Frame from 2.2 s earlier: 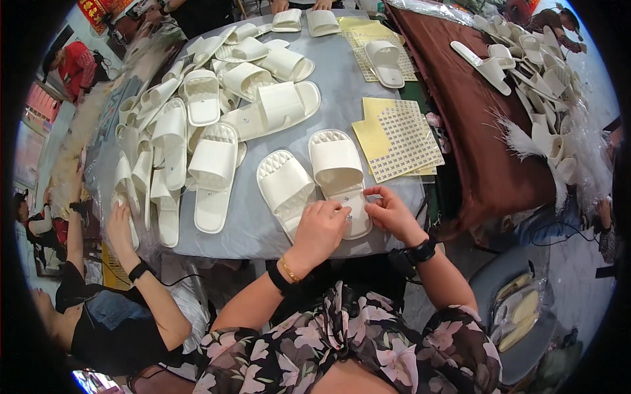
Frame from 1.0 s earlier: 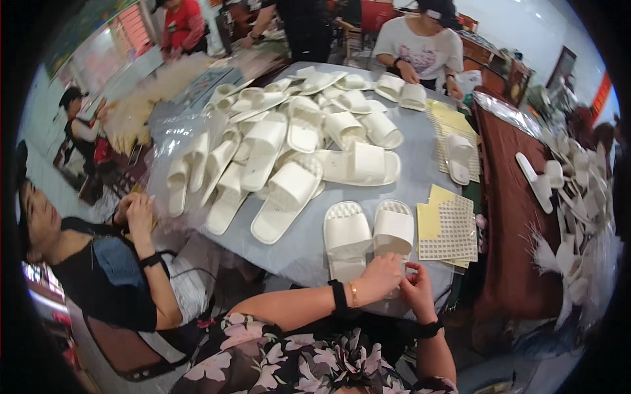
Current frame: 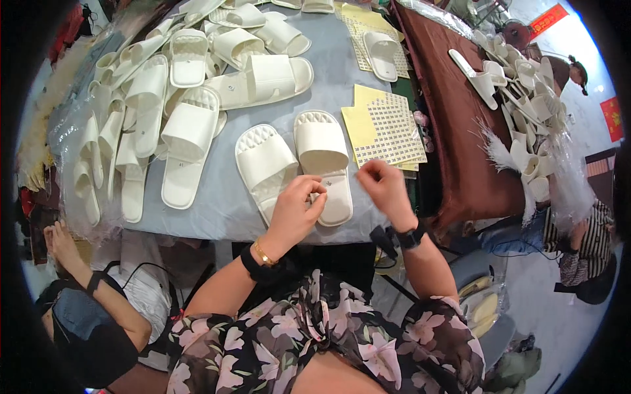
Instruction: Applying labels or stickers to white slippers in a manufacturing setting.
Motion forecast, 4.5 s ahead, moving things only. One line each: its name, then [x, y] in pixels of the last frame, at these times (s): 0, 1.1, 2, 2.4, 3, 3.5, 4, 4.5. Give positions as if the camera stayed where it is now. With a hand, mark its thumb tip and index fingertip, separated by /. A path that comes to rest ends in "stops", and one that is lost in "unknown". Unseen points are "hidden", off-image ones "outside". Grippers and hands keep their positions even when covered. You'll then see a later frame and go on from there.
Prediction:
white slipper: [268, 172] [270, 171] [153, 59] [116, 83] stops
white slipper: [323, 164] [323, 164] [202, 67] [163, 48] stops
left hand: [323, 197]/[322, 193] [306, 204]/[302, 190] [209, 58]/[181, 51] [288, 169]/[288, 96] outside outside outside [159, 156]/[215, 120]
right hand: [359, 173]/[362, 174] [378, 156]/[382, 153] [366, 184]/[367, 178] [363, 184]/[364, 179] [469, 160]/[465, 157] [491, 167]/[488, 163] [486, 160]/[484, 156] [469, 151]/[421, 133]

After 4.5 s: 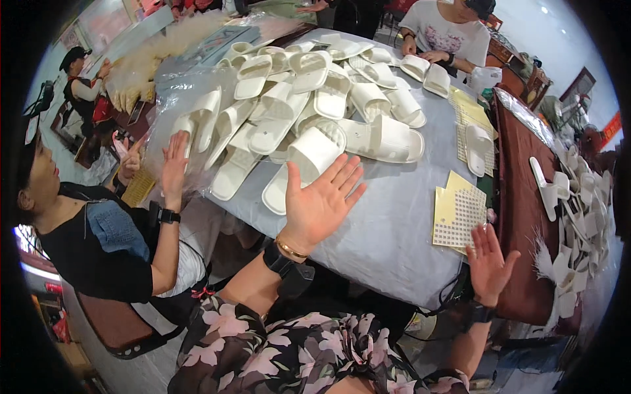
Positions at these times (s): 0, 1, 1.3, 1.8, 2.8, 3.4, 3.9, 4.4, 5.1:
white slipper: [543, 189] [543, 189] [538, 183] [543, 175] [360, 204] [354, 215] [360, 212] [360, 206] [360, 206]
white slipper: [561, 185] [561, 185] [560, 186] [559, 184] [395, 224] stops
left hand: [290, 161]/[347, 157] [346, 237]/[349, 234] [343, 242]/[342, 243] [361, 251]/[359, 241] [336, 238]/[336, 231] [336, 268]/[333, 277] [374, 267]/[375, 257] [389, 266]/[396, 240] [387, 268]/[395, 242]
right hand: [520, 251]/[490, 226] [555, 211]/[553, 210] [554, 205]/[550, 204] [565, 198]/[558, 195] [420, 223]/[428, 204] [415, 224]/[412, 197] [414, 252]/[417, 245] [442, 231]/[443, 225] [459, 195]/[458, 189]

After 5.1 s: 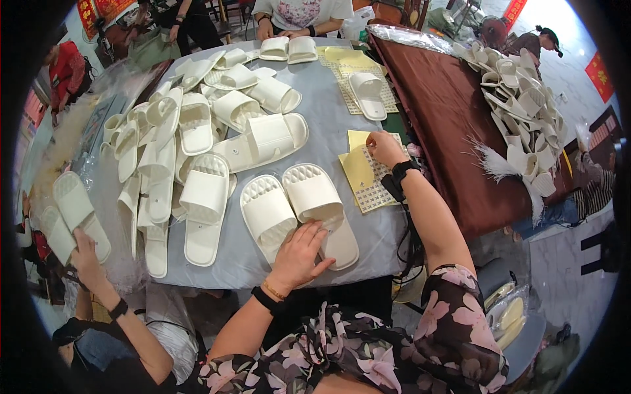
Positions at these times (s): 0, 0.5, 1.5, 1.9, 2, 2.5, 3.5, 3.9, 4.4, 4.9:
small size sticker: hidden hidden hidden hidden hidden hidden hidden [371, 145] [333, 229] [328, 231]
right hand: [372, 147]/[368, 142] [370, 147]/[368, 146] [368, 148]/[366, 144] [368, 148]/[367, 144] [368, 148]/[367, 144] [368, 149]/[367, 144] [369, 149]/[367, 144] [374, 148]/[374, 140] [347, 229]/[341, 228] [341, 232]/[335, 229]

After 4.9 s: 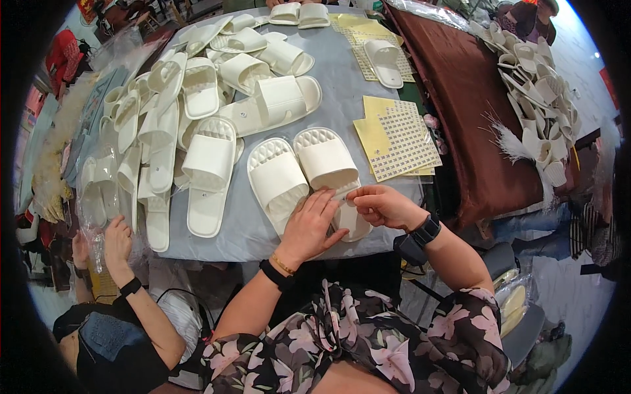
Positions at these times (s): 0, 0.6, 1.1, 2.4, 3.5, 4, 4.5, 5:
white slipper: [278, 184] [278, 184] [283, 194] [136, 96] stops
bundle of clear plastic bags: hidden hidden [564, 69] [564, 69] [564, 69] [564, 69] [564, 69] [542, 83]
left hand: [345, 229]/[339, 201] [344, 229]/[344, 199] [317, 228]/[307, 207] [233, 139]/[206, 111] [305, 229]/[292, 205] [307, 229]/[294, 206] [377, 224]/[377, 189] [501, 195]/[497, 172]
right hand: [355, 201]/[348, 199] [371, 200]/[364, 191] [383, 206]/[376, 199] [383, 206]/[378, 201] [379, 208]/[374, 203] [368, 207]/[374, 175] [513, 168]/[533, 144] [502, 173]/[521, 131]

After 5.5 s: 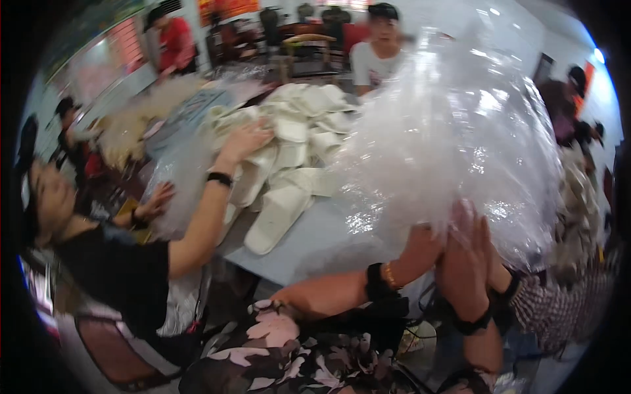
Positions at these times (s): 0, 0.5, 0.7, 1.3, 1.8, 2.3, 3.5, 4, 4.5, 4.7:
bundle of clear plastic bags: [449, 148] [313, 67] [231, 59] [179, 92] [170, 89] [157, 99] [148, 113] [155, 133] [166, 156] [179, 172]
left hand: [437, 239]/[442, 230] [257, 35]/[262, 35] [188, 40]/[197, 39] [154, 90]/[165, 83] [145, 91]/[154, 87] [136, 95]/[141, 93] [129, 118]/[135, 117] [135, 129]/[143, 125] [148, 144]/[165, 143] [170, 154]/[184, 157]
right hand: [448, 243]/[446, 219] [416, 256]/[409, 244] [401, 263]/[393, 255] [396, 277]/[392, 269] [391, 280]/[388, 274] stops

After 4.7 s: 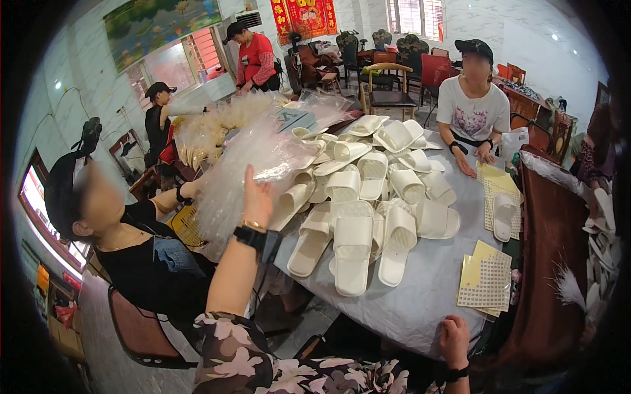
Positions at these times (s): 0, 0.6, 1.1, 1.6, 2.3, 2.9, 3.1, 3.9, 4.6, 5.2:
white slipper: [352, 246] [352, 246] [352, 246] [352, 246] [352, 246] [352, 246] [352, 246] [362, 161] [351, 152] [351, 152]
white slipper: [396, 240] [396, 240] [396, 240] [396, 240] [396, 240] [396, 240] [396, 240] [396, 240] [370, 240] [369, 212]
white slipper: hidden hidden [566, 224] [566, 224] [556, 219] [459, 227] [401, 282] stops
white slipper: hidden hidden [572, 247] [572, 247] [572, 232] [521, 223] [454, 267] [441, 298] stops
left hand: [248, 167]/[261, 172] [388, 315]/[394, 304] [382, 318]/[389, 309] [381, 321]/[386, 311] [391, 327]/[397, 316] [385, 325]/[393, 314] [379, 321]/[387, 311] [378, 178]/[357, 161] [360, 236]/[356, 218] [352, 192]/[357, 181]
right hand: [445, 330]/[445, 324] [439, 329]/[443, 322] [439, 328]/[441, 320] [551, 259]/[550, 255] [555, 240]/[555, 231] [518, 275]/[526, 243] [446, 316]/[458, 289] [412, 328]/[419, 311] stops

